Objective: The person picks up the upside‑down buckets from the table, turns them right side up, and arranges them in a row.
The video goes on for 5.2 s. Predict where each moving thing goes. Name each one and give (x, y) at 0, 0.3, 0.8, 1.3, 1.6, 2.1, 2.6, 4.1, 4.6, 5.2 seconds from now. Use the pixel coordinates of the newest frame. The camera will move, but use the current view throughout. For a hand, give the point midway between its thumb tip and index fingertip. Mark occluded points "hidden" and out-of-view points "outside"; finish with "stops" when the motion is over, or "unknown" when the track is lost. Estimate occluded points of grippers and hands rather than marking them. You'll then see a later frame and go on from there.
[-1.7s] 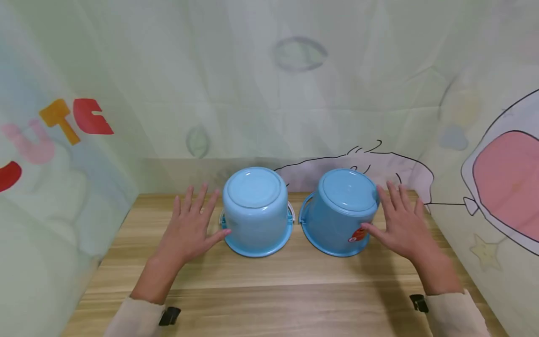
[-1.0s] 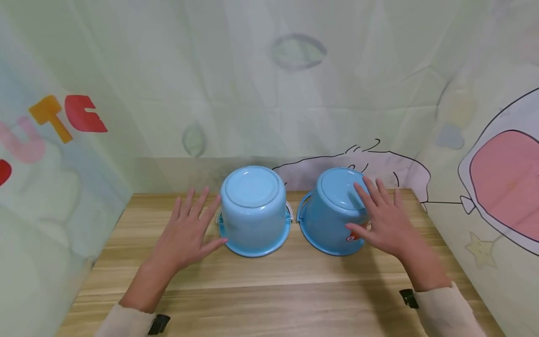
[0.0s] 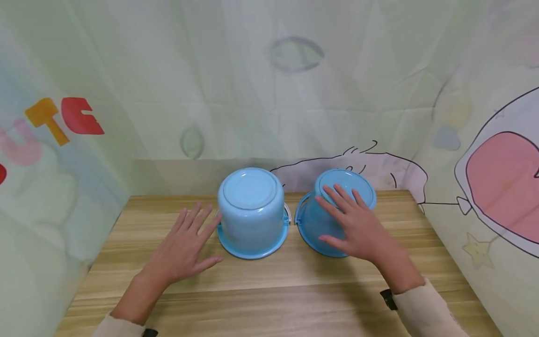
left hand: (213, 236) (214, 239) (216, 245) (219, 250) stops
right hand: (307, 218) (298, 223) (284, 239) (277, 247) (275, 251) (272, 251) (272, 249) (269, 245) stops

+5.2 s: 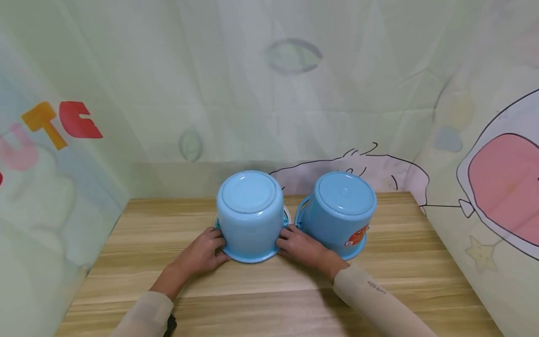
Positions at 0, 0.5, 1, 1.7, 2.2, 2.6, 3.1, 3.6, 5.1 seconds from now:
light blue bucket with white handle: (251, 216) (250, 216) (251, 216) (249, 216) (250, 214) (250, 210) (249, 206) (250, 203) (259, 191)
left hand: (218, 253) (221, 251) (221, 252) (220, 254) (215, 249) (211, 245) (207, 243) (205, 239) (209, 226)
right hand: (268, 247) (268, 246) (268, 246) (269, 245) (270, 244) (272, 242) (274, 239) (277, 235) (289, 224)

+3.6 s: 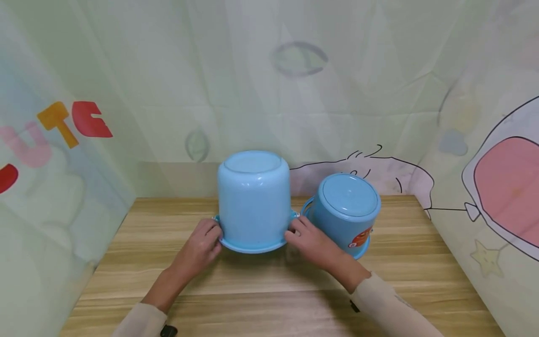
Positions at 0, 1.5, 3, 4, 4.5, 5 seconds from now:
light blue bucket with white handle: (254, 202) (264, 190) (264, 181) (265, 191) (264, 198) (265, 205)
left hand: (210, 237) (215, 225) (216, 212) (217, 205) stops
right hand: (281, 235) (293, 223) (295, 212) (295, 205) (293, 204) (294, 200)

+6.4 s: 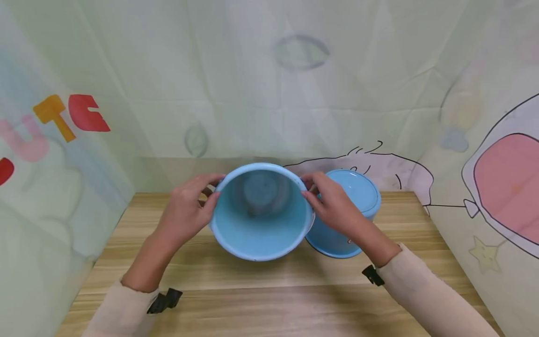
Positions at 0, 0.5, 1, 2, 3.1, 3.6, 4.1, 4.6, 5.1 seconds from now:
light blue bucket with white handle: (261, 211) (261, 213) (259, 218) (257, 221) (257, 221) (257, 220) (256, 219) stops
left hand: (213, 186) (214, 185) (215, 184) (216, 186) (214, 185) (212, 193) stops
right hand: (290, 187) (288, 185) (286, 186) (280, 190) (280, 183) (282, 193) (283, 204) (284, 203) (283, 198)

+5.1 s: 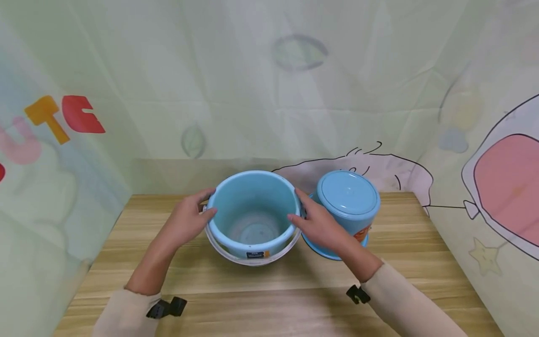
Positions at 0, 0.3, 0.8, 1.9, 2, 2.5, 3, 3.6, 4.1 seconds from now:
light blue bucket with white handle: (254, 217) (254, 214) (253, 211) (250, 202) stops
left hand: (207, 198) (207, 196) (207, 192) (206, 183) (205, 182) (205, 180) (203, 173) (214, 174) (236, 188)
right hand: (281, 200) (281, 197) (279, 192) (276, 182) (275, 181) (276, 180) (284, 177) (310, 180) (333, 190)

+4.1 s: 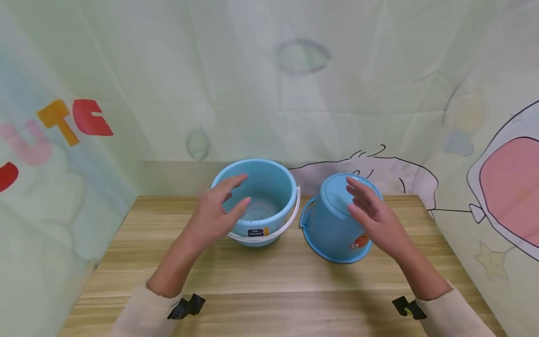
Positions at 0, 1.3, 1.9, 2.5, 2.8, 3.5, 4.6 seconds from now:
left hand: (239, 189) (297, 233) (311, 247) (306, 248) (304, 249) stops
right hand: (336, 192) (381, 218) (369, 233) (363, 245) (361, 250) (357, 253) (355, 250)

